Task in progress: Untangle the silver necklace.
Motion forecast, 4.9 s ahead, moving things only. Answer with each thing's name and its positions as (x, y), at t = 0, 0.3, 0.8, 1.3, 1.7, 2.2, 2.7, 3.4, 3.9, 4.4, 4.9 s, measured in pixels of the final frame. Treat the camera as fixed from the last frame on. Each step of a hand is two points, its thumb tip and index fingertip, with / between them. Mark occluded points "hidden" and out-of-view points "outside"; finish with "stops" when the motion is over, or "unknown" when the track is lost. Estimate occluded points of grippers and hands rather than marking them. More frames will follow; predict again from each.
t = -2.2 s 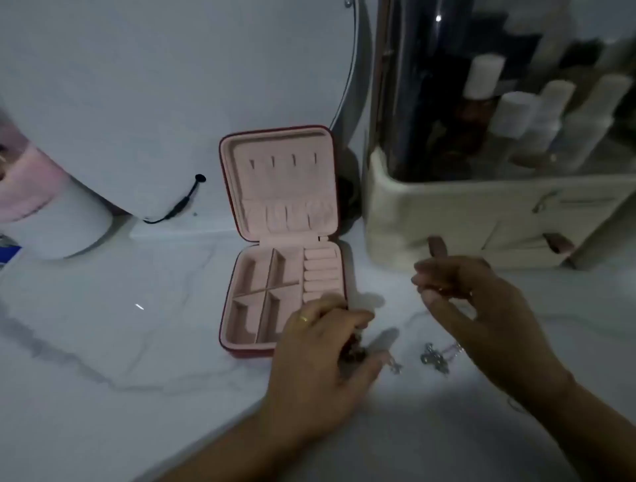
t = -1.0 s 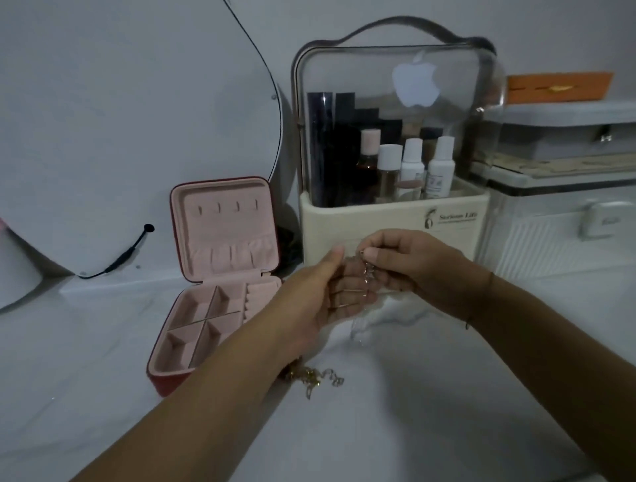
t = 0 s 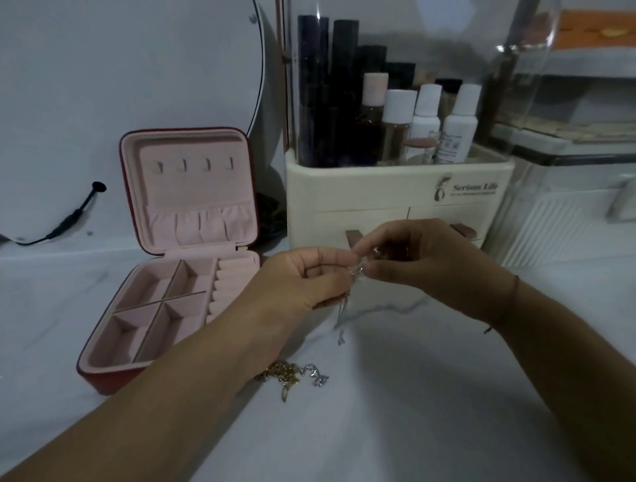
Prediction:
thin silver chain necklace: (351, 284) (351, 293) (355, 291) (357, 286) (352, 282) (353, 285) (366, 283) (381, 254) (373, 253) (357, 286) (351, 269)
left hand: (351, 279)/(361, 265) (355, 285)/(361, 270) (355, 276)/(365, 282) (356, 274)/(365, 278) (349, 268)/(356, 265) (347, 265)/(360, 272) (358, 271)/(370, 285) (316, 250)/(324, 250) (324, 263)/(327, 263) (368, 268)/(372, 270) (345, 262)/(352, 268)
right hand: (360, 268)/(350, 255) (361, 267)/(358, 267) (363, 270)/(354, 264) (367, 277)/(359, 278) (361, 276)/(352, 277) (353, 277)/(354, 281) (360, 263)/(358, 267) (394, 247)/(401, 253) (384, 239)/(371, 234) (369, 256)/(353, 255) (365, 271)/(354, 263)

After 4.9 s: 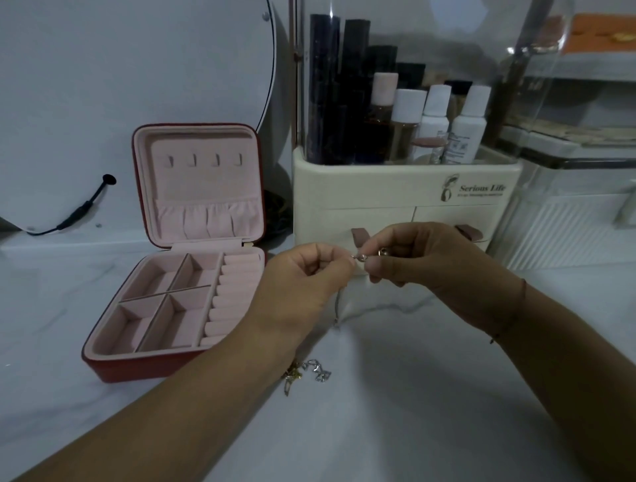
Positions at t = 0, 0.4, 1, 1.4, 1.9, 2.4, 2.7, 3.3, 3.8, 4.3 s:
thin silver chain necklace: (356, 265) (362, 274) (363, 278) (357, 280) (361, 279) (370, 253) (364, 240) (375, 276) (360, 282) (360, 282)
left hand: (350, 259)/(357, 265) (358, 268)/(368, 285) (367, 263)/(374, 267) (352, 263)/(365, 273) (355, 262)/(367, 270) (326, 254)/(329, 261) (311, 244)/(319, 247) (372, 267)/(372, 263) (361, 263)/(373, 259) (364, 277)/(365, 258)
right hand: (369, 268)/(359, 260) (364, 257)/(360, 265) (370, 253)/(368, 262) (365, 266)/(356, 262) (367, 273)/(355, 271) (397, 234)/(406, 231) (407, 215)/(407, 215) (386, 241)/(373, 228) (375, 265)/(365, 248) (375, 250)/(358, 251)

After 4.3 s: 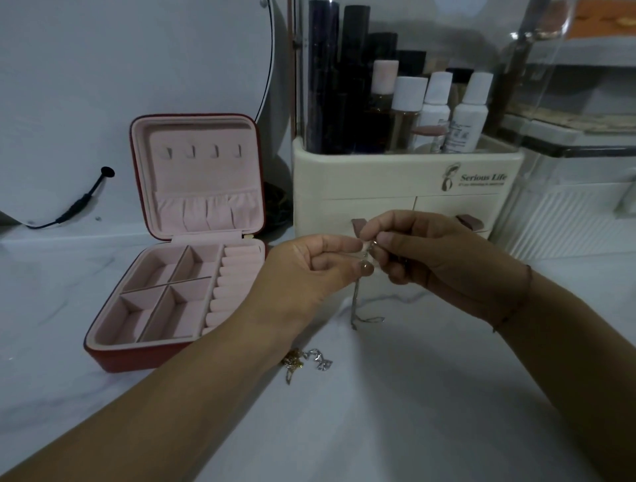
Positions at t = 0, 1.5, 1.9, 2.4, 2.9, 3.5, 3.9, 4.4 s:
thin silver chain necklace: (361, 272) (361, 271) (360, 269) (362, 271) (352, 255) (357, 278) (367, 280) (361, 273)
left hand: (365, 267)/(366, 248) (362, 251)/(366, 255) (357, 251)/(364, 256) (357, 257)/(365, 263) (347, 235)/(361, 255) (360, 257)/(366, 252) (372, 267)/(372, 264) (360, 248)/(367, 255)
right hand: (376, 240)/(359, 241) (358, 261)/(361, 260) (356, 262)/(358, 261) (354, 265)/(359, 267) (371, 261)/(365, 261) (372, 247)/(354, 250) (373, 245)/(360, 247) (366, 256)/(359, 255)

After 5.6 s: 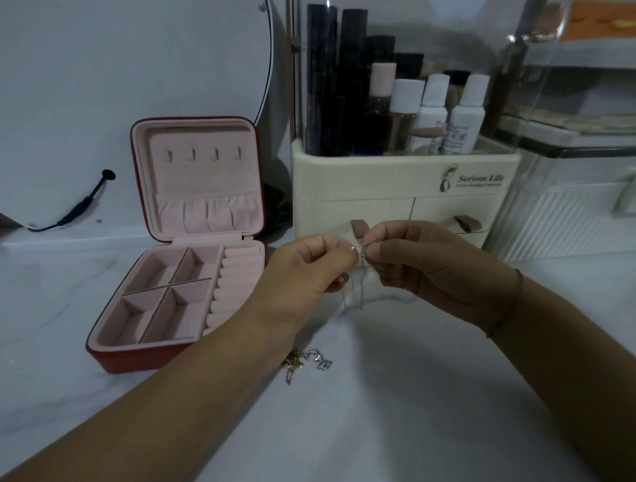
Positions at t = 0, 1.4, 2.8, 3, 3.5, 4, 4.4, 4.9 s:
thin silver chain necklace: (360, 266) (377, 264) (358, 263) (357, 266) (352, 263) (367, 255) (358, 253) (361, 240)
left hand: (356, 249)/(364, 256) (370, 264)/(368, 265) (358, 263)/(364, 260) (362, 259)/(369, 262) (353, 242)/(365, 249) (364, 253)/(367, 264) (342, 246)/(348, 253) (323, 214)/(332, 219)
right hand: (363, 258)/(361, 257) (376, 248)/(379, 248) (358, 262)/(361, 260) (360, 262)/(362, 257) (368, 250)/(371, 260) (374, 232)/(375, 244) (369, 233)/(388, 245) (380, 247)/(376, 255)

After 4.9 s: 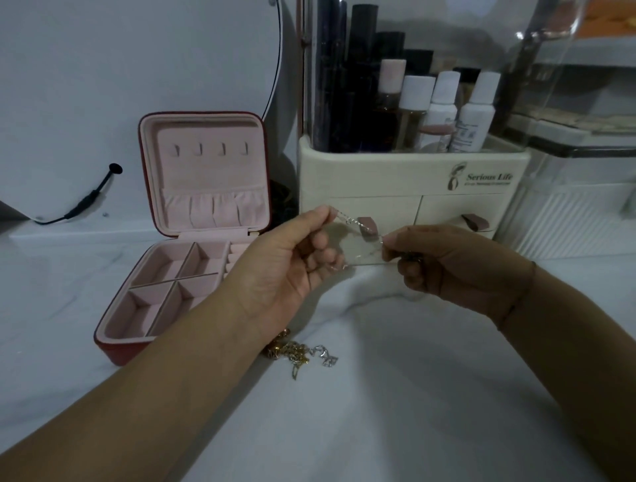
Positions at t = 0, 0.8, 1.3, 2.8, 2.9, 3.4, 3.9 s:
thin silver chain necklace: (369, 237) (375, 259) (368, 263) (366, 264) (369, 260) (371, 246) (374, 243)
left hand: (332, 210)/(340, 216) (374, 248)/(378, 235) (367, 247)/(372, 250) (370, 242)/(373, 267) (372, 242)/(373, 267) (364, 243)/(368, 250) (365, 246)/(366, 251)
right hand: (388, 244)/(383, 252) (388, 237)/(376, 229) (378, 247)/(363, 240) (374, 242)/(367, 256) (379, 234)/(371, 253) (391, 218)/(378, 234) (388, 215)/(383, 232)

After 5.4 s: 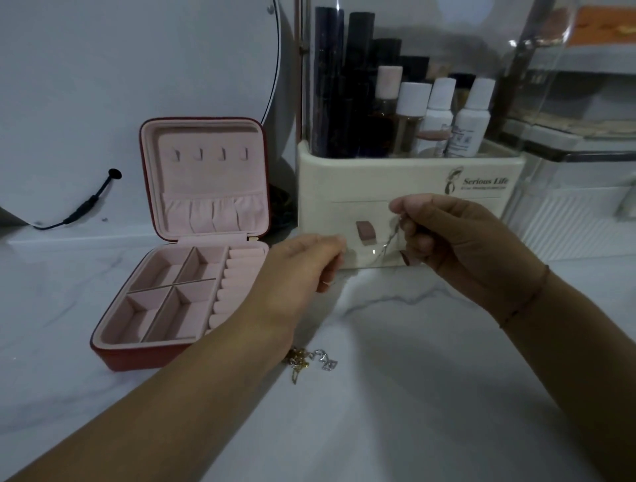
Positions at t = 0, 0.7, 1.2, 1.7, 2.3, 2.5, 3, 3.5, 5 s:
thin silver chain necklace: (385, 247) (375, 270) (360, 270) (366, 253) (373, 254) (363, 247) (366, 244) (371, 240) (369, 267)
left hand: (340, 237)/(346, 262) (376, 261)/(380, 252) (365, 253)/(368, 254) (341, 228)/(353, 249) (342, 235)/(349, 252) (331, 221)/(338, 234) (338, 228)/(352, 226) (316, 208)/(311, 233) (371, 254)/(369, 249)
right hand: (410, 206)/(389, 211) (389, 227)/(371, 229) (364, 256)/(358, 244) (378, 247)/(367, 248) (399, 218)/(400, 225) (391, 235)/(381, 243) (382, 245)/(381, 249) (391, 238)/(375, 247) (384, 248)/(372, 236)

